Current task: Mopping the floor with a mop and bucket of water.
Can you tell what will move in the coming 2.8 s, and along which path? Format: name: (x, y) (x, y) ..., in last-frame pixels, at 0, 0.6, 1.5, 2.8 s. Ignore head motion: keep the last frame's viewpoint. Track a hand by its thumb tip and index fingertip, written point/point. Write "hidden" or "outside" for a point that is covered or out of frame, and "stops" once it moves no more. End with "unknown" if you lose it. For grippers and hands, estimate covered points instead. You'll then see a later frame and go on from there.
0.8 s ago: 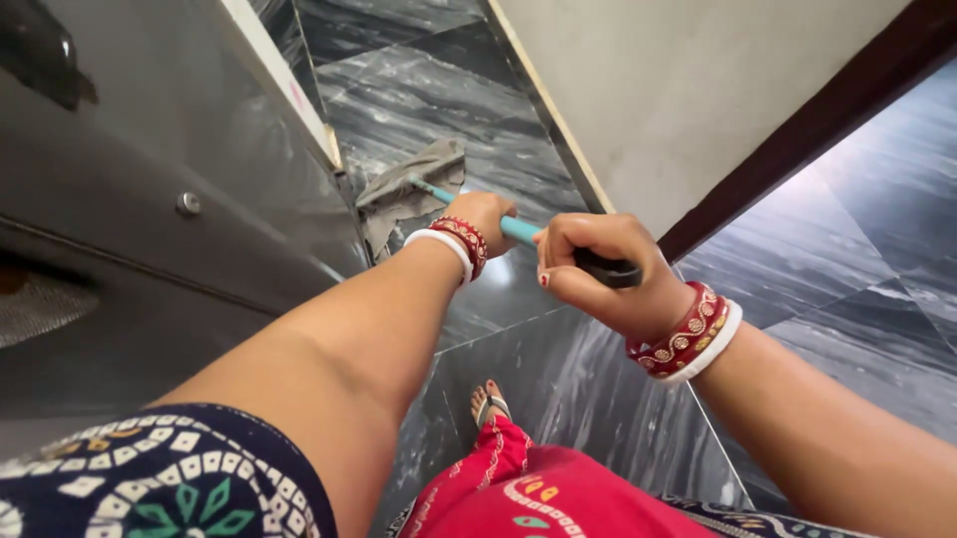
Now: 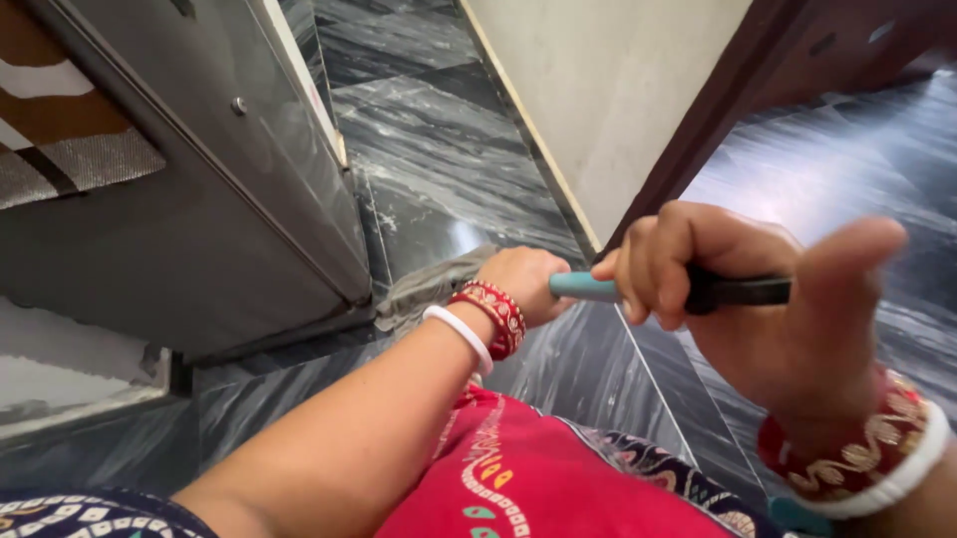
mop with teal handle and gray cloth head: (559, 284) (470, 91) (682, 318) (717, 288)
left hand: (573, 298)/(562, 293) (494, 132)/(486, 128) (668, 331)/(656, 330) (696, 331)/(688, 318)
right hand: (858, 240)/(677, 315) outside/(513, 65) outside outside

